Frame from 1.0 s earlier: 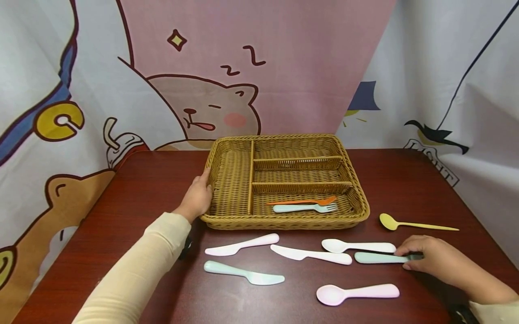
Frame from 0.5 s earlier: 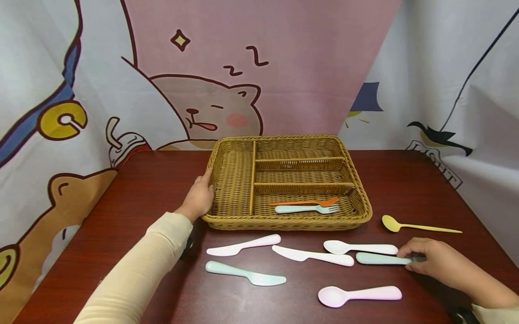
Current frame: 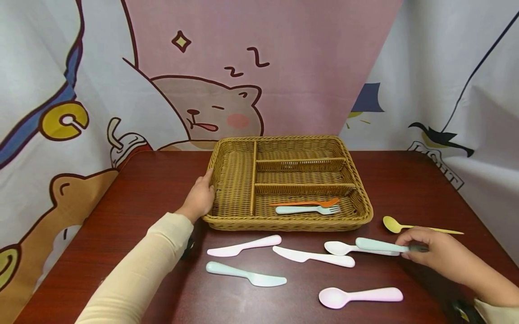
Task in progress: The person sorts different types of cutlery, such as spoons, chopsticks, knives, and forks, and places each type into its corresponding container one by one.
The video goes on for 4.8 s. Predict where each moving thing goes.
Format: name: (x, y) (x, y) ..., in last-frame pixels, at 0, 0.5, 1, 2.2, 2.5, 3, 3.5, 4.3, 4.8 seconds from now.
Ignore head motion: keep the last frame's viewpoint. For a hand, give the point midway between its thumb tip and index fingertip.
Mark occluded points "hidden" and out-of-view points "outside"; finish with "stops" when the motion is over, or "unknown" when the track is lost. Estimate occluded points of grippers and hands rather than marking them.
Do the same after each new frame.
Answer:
mint plastic fork: (397, 248) (380, 225) (358, 209) (312, 195) (307, 199) (304, 208) (304, 212) (307, 209) (308, 209)
right hand: (408, 255) (391, 230) (369, 213) (322, 198) (316, 201) (313, 210) (313, 213) (315, 205) (332, 209)

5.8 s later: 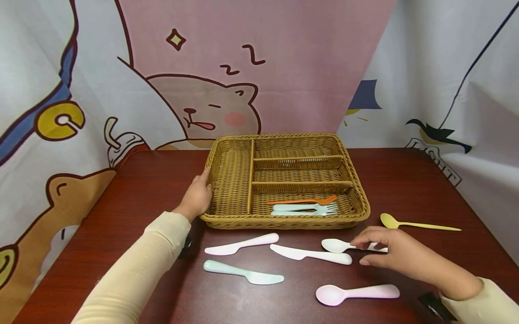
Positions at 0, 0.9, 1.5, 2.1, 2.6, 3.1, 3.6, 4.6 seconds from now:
pink plastic spoon: (358, 293) (358, 294) (358, 293) (357, 291) (341, 259) (324, 213) (307, 179) (298, 154)
right hand: (361, 257) (379, 297) (380, 299) (376, 293) (358, 261) (343, 214) (327, 182) (316, 155)

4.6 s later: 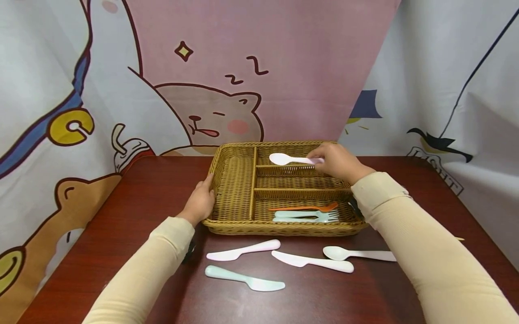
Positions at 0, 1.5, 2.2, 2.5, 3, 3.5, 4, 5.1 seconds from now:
right hand: (317, 162) (317, 159) (318, 160) (318, 159) (320, 154) (329, 158) (344, 172) (378, 211)

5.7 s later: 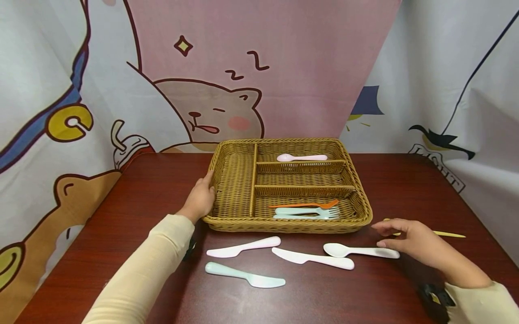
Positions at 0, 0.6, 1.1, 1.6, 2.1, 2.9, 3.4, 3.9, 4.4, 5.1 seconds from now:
white plastic spoon: (361, 251) (361, 251) (361, 251) (362, 250) (364, 247) (361, 225) (340, 192) (322, 170) (314, 157) (304, 153)
right hand: (381, 237) (381, 249) (380, 254) (378, 256) (381, 254) (376, 229) (357, 198) (341, 174) (332, 161) (323, 155)

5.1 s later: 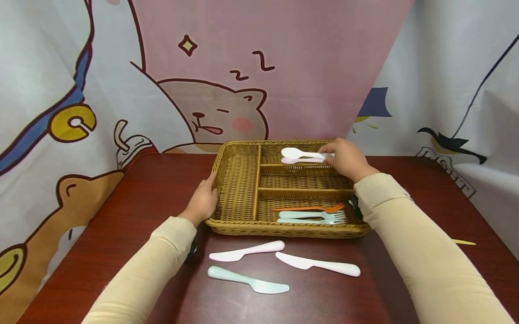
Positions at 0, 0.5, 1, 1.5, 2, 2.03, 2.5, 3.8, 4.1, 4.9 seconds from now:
right hand: (328, 157) (325, 156) (324, 157) (324, 158) (325, 153) (325, 153) (328, 152) (389, 179) (407, 188) (437, 218)

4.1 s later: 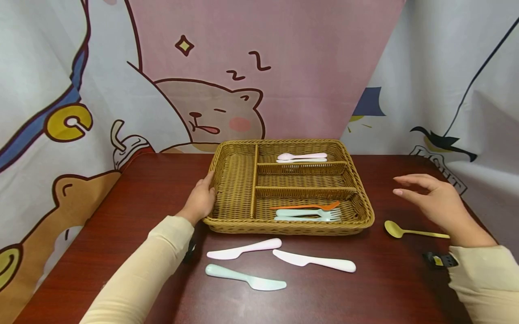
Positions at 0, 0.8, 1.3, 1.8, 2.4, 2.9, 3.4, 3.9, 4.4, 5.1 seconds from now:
long yellow spoon: (425, 233) (425, 233) (425, 233) (426, 234) (426, 233) (426, 234) (423, 230) (415, 217) (399, 200) (371, 182)
right hand: (401, 185) (430, 215) (441, 230) (447, 236) (445, 239) (445, 240) (441, 238) (431, 226) (416, 210) (389, 190)

